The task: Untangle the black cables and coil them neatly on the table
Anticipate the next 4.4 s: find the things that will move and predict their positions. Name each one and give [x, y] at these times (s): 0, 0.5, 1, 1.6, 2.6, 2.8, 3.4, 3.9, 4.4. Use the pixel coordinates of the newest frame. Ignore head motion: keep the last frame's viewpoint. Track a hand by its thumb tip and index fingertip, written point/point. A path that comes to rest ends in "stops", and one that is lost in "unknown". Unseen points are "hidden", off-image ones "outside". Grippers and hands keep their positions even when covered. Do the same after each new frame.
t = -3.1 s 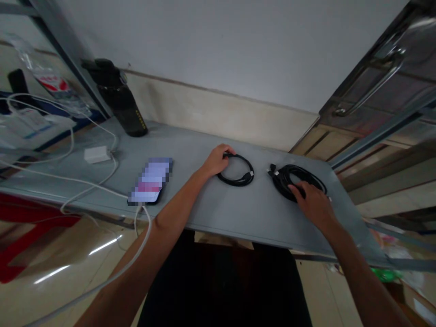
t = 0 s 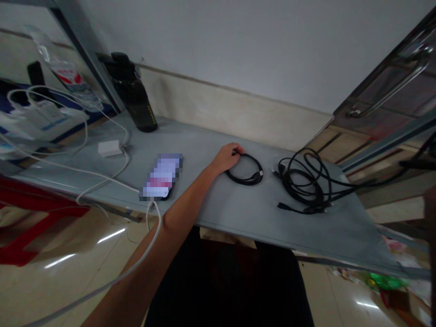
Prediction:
black cable wound in loose loops: hidden hidden hidden [254, 157] [251, 151] [254, 152] [250, 144] [255, 158] [252, 164]
long thick black cable bundle: hidden hidden hidden [296, 180] [309, 181] stops
left hand: [236, 156]/[244, 155] [237, 156]/[244, 154] [243, 135]/[248, 142] [242, 134]/[248, 142] [242, 129]/[237, 143] [252, 143]/[245, 146] [230, 126]/[238, 126] [253, 151]/[250, 137] [244, 144]/[246, 148]

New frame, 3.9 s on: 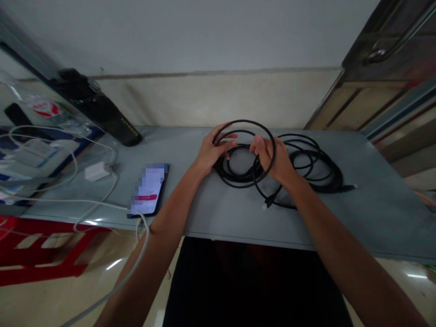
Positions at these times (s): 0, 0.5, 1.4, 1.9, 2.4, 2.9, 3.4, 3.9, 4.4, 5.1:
black cable wound in loose loops: [244, 150] [241, 157] [220, 135] [219, 132] [217, 130] [218, 125] [220, 126] [219, 127] [222, 124] [225, 124]
left hand: [239, 143]/[233, 125] [229, 136]/[232, 139] [199, 121]/[208, 133] [200, 122]/[208, 133] [199, 117]/[207, 133] [194, 118]/[204, 132] [199, 116]/[207, 131] [198, 116]/[209, 131] [199, 120]/[211, 131] [206, 117]/[211, 131]
right hand: [255, 137]/[250, 152] [251, 142]/[247, 157] [247, 149]/[257, 148] [246, 152]/[258, 159] [277, 126]/[274, 139] [304, 116]/[295, 122] [258, 145]/[259, 148] [258, 141]/[262, 136] stops

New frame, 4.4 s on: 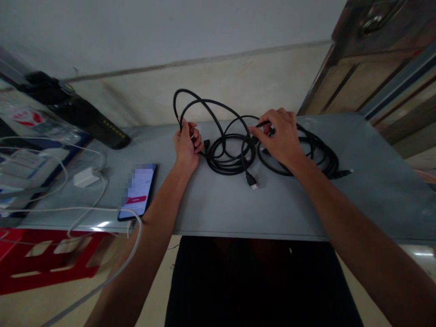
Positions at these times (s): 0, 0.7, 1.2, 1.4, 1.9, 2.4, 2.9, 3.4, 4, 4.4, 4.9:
black cable wound in loose loops: [206, 118] [209, 117] [211, 117] [215, 117] [226, 123] [226, 124] [228, 125] [211, 117] [204, 119] [207, 120] [217, 122]
left hand: [182, 116]/[195, 127] [188, 111]/[195, 127] [189, 112]/[197, 127] [192, 111]/[200, 128] [203, 116]/[209, 130] [212, 119]/[210, 125] [204, 114]/[206, 130] [172, 110]/[180, 135] [161, 112]/[171, 141] [168, 116]/[175, 140] [180, 112]/[184, 136]
right hand: [247, 130]/[253, 125] [247, 131]/[252, 125] [255, 121]/[258, 119] [254, 123]/[254, 123] [252, 125]/[253, 125] [250, 127]/[252, 132] [241, 137]/[252, 133] [282, 101]/[283, 116] [324, 89]/[308, 113] [259, 123]/[269, 129] [246, 130]/[242, 128]

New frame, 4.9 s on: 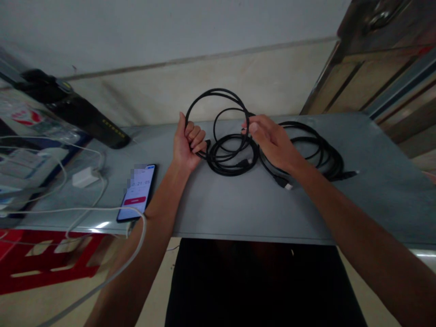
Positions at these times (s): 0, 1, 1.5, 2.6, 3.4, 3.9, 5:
black cable wound in loose loops: [218, 121] [232, 129] [238, 122] stops
left hand: [180, 111]/[184, 136] [204, 108]/[216, 124] [202, 106]/[220, 126] [219, 119]/[218, 138] [220, 119]/[220, 138] [230, 131]/[226, 144] [225, 124]/[228, 138]
right hand: [248, 129]/[244, 127] [249, 121]/[247, 122] [271, 107]/[259, 119] [267, 110]/[257, 127] [257, 117]/[261, 131] [252, 121]/[260, 128] [249, 125]/[261, 128]

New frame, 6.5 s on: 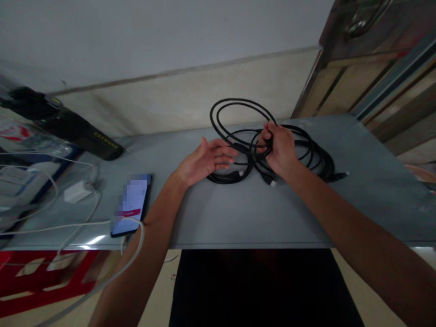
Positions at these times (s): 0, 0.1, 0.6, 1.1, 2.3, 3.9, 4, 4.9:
black cable wound in loose loops: [242, 127] [249, 119] [272, 106] [273, 102] [238, 136] [228, 150] [225, 152] [231, 146]
left hand: [206, 133]/[230, 145] [210, 142]/[232, 146] [217, 143]/[228, 153] [228, 150]/[240, 156] [213, 128]/[227, 140] [215, 131]/[228, 149] [218, 134]/[228, 151] [193, 120]/[224, 141]
right hand: [265, 115]/[267, 128] [268, 118]/[269, 127] [271, 119]/[283, 130] [268, 121]/[282, 130] [261, 110]/[267, 130] [243, 124]/[257, 133] unknown

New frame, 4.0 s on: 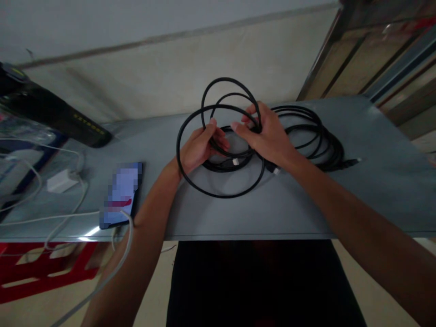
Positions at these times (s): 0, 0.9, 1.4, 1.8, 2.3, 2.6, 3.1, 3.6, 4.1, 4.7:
black cable wound in loose loops: [222, 138] [229, 129] [231, 127] [228, 131] [227, 137] [227, 136] [228, 136] [228, 136] [231, 132] [234, 129]
left hand: [215, 116]/[226, 136] [185, 98]/[221, 125] [198, 101]/[215, 123] [198, 104]/[213, 125] [203, 104]/[215, 119] [204, 106]/[211, 114] [203, 104]/[216, 112] [205, 104]/[220, 111] [214, 112]/[221, 119] [206, 106]/[221, 117]

